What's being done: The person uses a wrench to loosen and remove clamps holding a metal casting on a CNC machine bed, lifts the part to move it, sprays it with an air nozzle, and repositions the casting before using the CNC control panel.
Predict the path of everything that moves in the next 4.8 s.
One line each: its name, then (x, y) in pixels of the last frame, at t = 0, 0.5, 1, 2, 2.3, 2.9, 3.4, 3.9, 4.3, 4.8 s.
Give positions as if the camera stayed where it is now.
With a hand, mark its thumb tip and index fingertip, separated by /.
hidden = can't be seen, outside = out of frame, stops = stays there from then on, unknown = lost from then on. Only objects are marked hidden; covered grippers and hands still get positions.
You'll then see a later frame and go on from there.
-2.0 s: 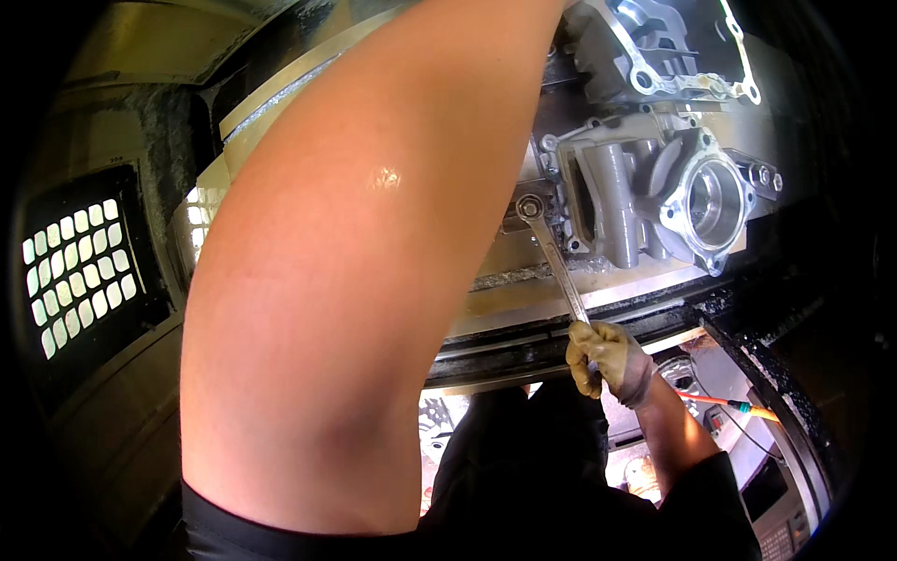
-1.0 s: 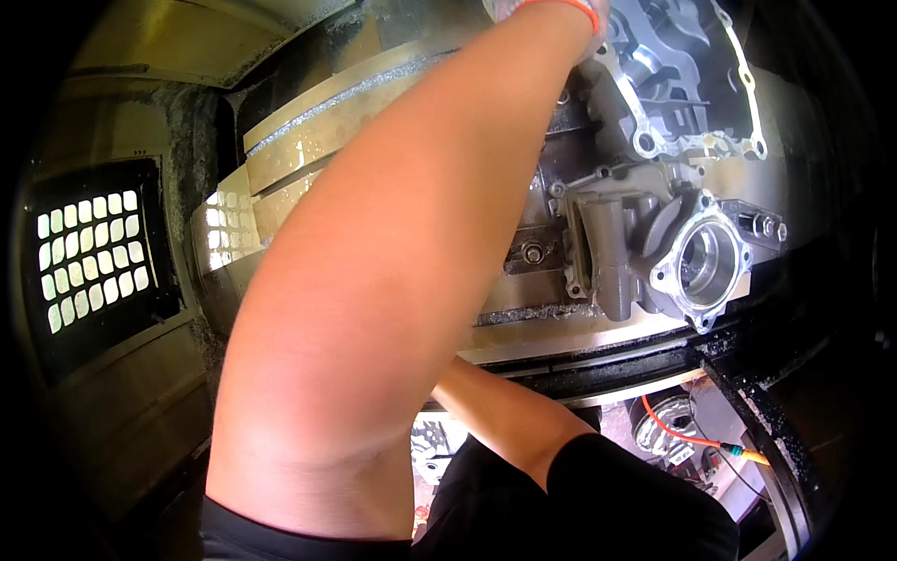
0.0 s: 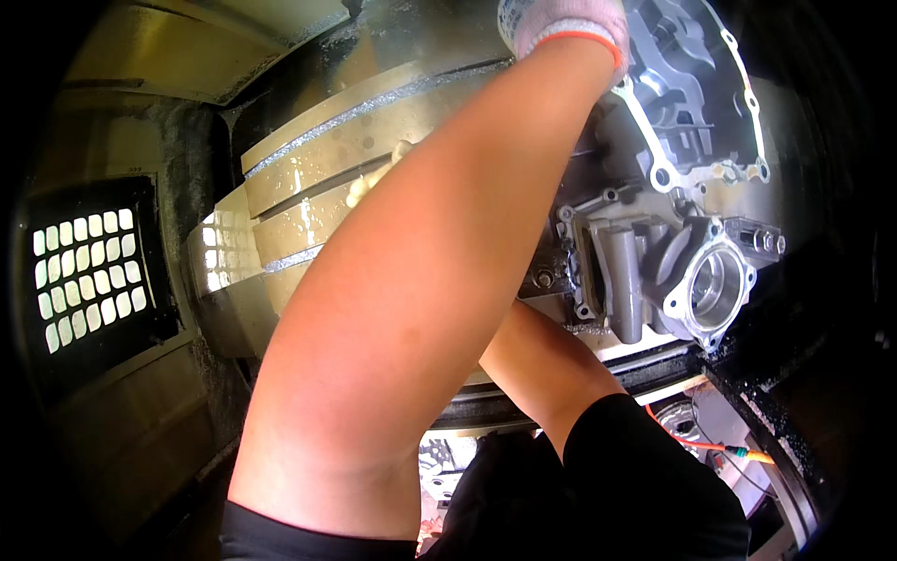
left hand: outside/(569, 1) outside/(540, 1) (462, 0)/(421, 2) (424, 460)/(411, 446) (463, 477)/(455, 469) (566, 459)/(562, 441) (511, 442)/(505, 431) (535, 433)/(532, 421) (532, 463)/(524, 453) (544, 461)/(535, 451)
right hand: (383, 195)/(386, 206) (376, 250)/(384, 249) (542, 468)/(545, 460) (771, 424)/(768, 416) (774, 405)/(772, 405) (700, 489)/(688, 487) (681, 535)/(684, 529) unknown

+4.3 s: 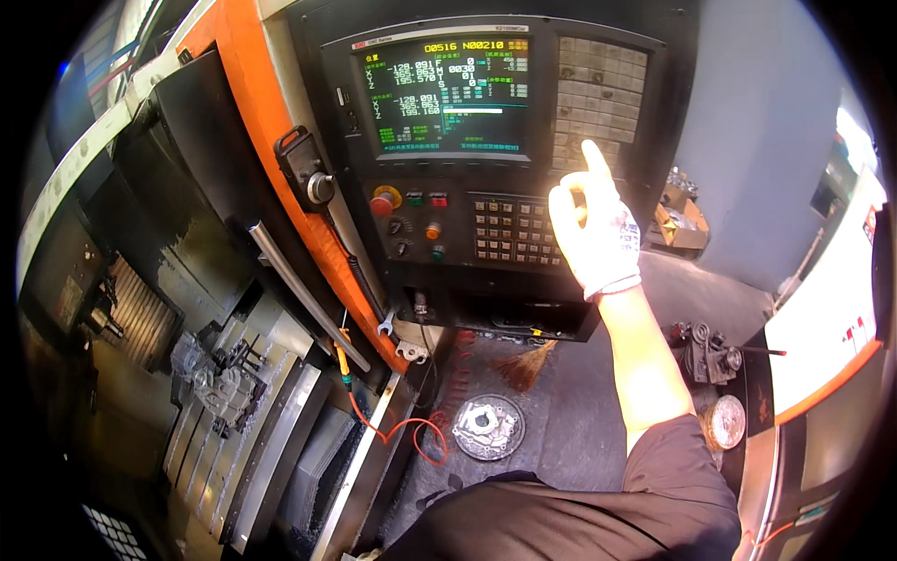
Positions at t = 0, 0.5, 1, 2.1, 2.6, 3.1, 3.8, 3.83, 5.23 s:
left hand: (383, 538)/(378, 539) (380, 528)/(378, 530) (387, 527)/(385, 531) (344, 478)/(343, 482) (366, 478)/(361, 478) (365, 457)/(362, 458) (374, 471)/(368, 474) (375, 470)/(369, 473) (378, 465)/(372, 470)
right hand: (560, 197)/(571, 191) (575, 233)/(583, 208) (586, 199)/(596, 168) (522, 246)/(489, 264) (505, 221)/(481, 236) (547, 216)/(559, 186) (553, 193)/(568, 167) (554, 193)/(570, 168) (545, 194)/(567, 166)

